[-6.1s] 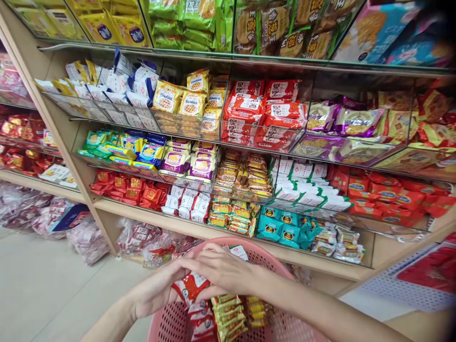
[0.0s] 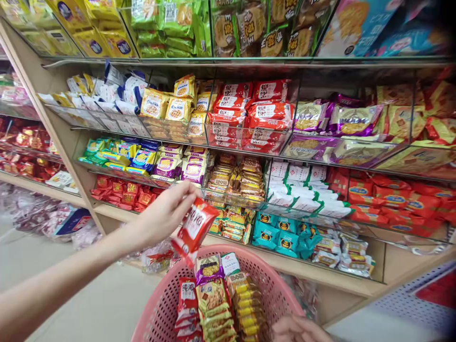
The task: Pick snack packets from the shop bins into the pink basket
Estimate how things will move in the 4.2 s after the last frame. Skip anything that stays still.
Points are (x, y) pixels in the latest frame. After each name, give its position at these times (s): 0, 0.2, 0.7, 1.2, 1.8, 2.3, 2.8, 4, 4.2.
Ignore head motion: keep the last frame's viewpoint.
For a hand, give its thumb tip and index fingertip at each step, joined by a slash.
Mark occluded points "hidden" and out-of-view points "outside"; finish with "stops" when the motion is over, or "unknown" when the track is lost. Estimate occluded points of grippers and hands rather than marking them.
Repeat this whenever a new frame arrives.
red and white snack packet: (195, 227) (179, 269) (183, 290) (187, 293) (187, 293) (186, 295) (185, 294) (189, 288) (189, 287)
left hand: (199, 196)/(197, 203) (184, 238)/(180, 244) (176, 270)/(174, 274) (181, 279)/(186, 268) (187, 307)/(186, 284) (181, 318)/(187, 283) (179, 316)/(185, 287) (186, 310)/(186, 276) (185, 307)/(185, 273)

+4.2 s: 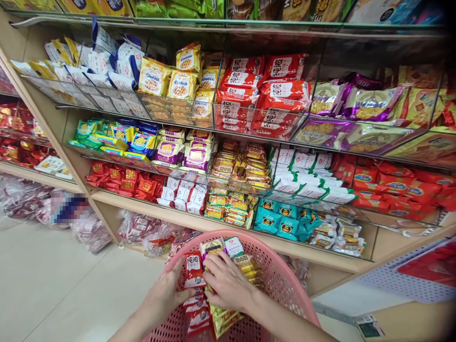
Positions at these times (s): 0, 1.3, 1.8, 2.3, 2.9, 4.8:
pink plastic basket: (229, 296) (222, 282) (222, 279) (221, 283) (222, 283) (222, 290)
red and white snack packet: (194, 269) (195, 257) stops
left hand: (193, 286)/(190, 256) (180, 247)/(183, 247) (200, 229)/(199, 238) (199, 231)/(199, 231) stops

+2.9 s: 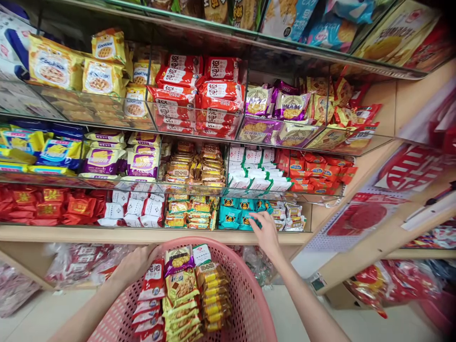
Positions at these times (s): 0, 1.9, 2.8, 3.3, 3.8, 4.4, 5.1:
pink plastic basket: (187, 300) (188, 309) outside (183, 336) (181, 325) (180, 318) (185, 310)
teal snack packet: hidden (247, 219) outside outside outside outside hidden
right hand: (251, 219)/(248, 215) (246, 209)/(243, 211) outside outside outside outside (242, 208)/(242, 207)

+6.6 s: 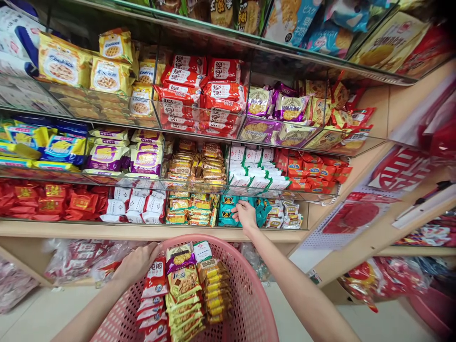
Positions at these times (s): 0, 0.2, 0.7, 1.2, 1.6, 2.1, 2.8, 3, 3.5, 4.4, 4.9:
pink plastic basket: (187, 298) (187, 299) (187, 301) (187, 303) (187, 305) (187, 306) (184, 313) (182, 321) (186, 330) (187, 333) (187, 335)
teal snack packet: (243, 211) (243, 211) (243, 211) (244, 211) (242, 207) (243, 207) (231, 234) (191, 327) outside outside outside
right hand: (237, 205)/(237, 200) (236, 203)/(238, 200) (237, 200)/(238, 200) (238, 200)/(238, 203) (242, 201)/(242, 204) (245, 202)/(245, 204) (245, 230)/(244, 236) (208, 298)/(210, 305) outside outside outside

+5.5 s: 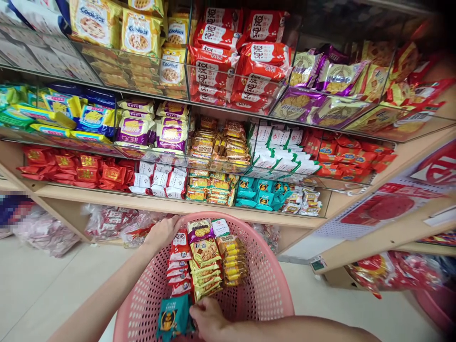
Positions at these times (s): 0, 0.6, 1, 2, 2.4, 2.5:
pink plastic basket: (205, 285) (206, 274) (205, 275) (207, 277) (206, 288) (207, 289)
teal snack packet: (174, 317) (178, 309) stops
teal snack packet: (264, 200) (265, 197) (265, 198) (267, 195) (218, 266) (202, 288)
right hand: (188, 311)/(194, 314) (261, 194)/(252, 188) (256, 196)/(252, 192) (261, 189)/(261, 195) (233, 250)/(236, 266) (216, 272)/(221, 289)

